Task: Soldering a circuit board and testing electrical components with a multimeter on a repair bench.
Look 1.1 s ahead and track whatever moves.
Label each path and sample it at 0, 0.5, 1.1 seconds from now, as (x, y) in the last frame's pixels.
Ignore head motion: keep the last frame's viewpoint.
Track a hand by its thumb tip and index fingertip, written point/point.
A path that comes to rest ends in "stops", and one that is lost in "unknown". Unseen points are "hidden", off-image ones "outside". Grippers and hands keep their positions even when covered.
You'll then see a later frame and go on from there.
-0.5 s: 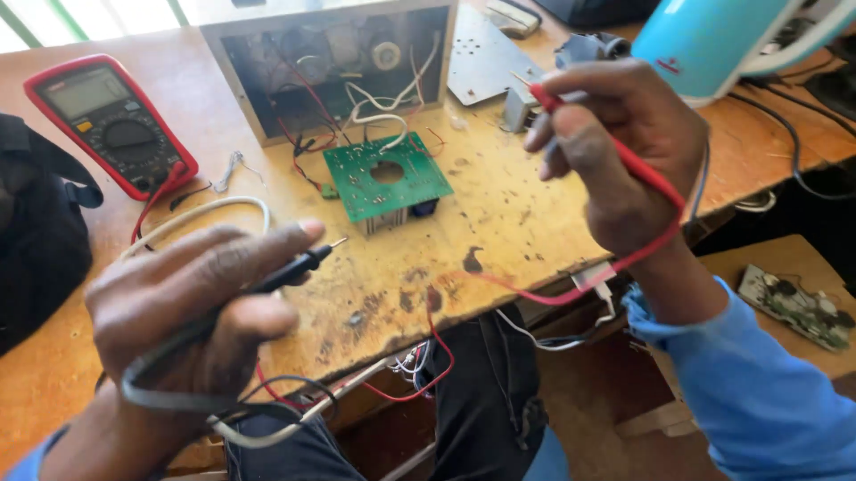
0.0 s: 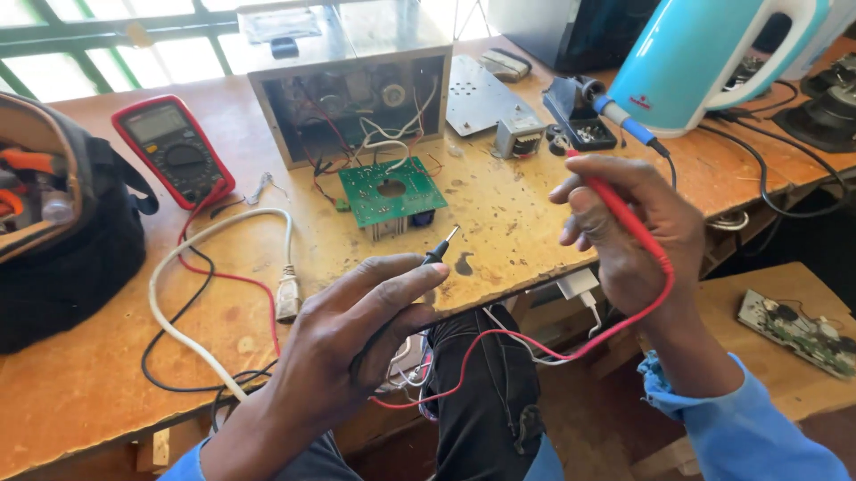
red multimeter probe: (617, 206) (445, 163) (421, 102)
black multimeter probe: (405, 290) (295, 206) (279, 187)
left hand: (426, 314)/(441, 270) (337, 223)/(336, 188) (338, 217)/(304, 185)
right hand: (575, 190)/(572, 166) (410, 156)/(395, 144) (396, 91)/(387, 104)

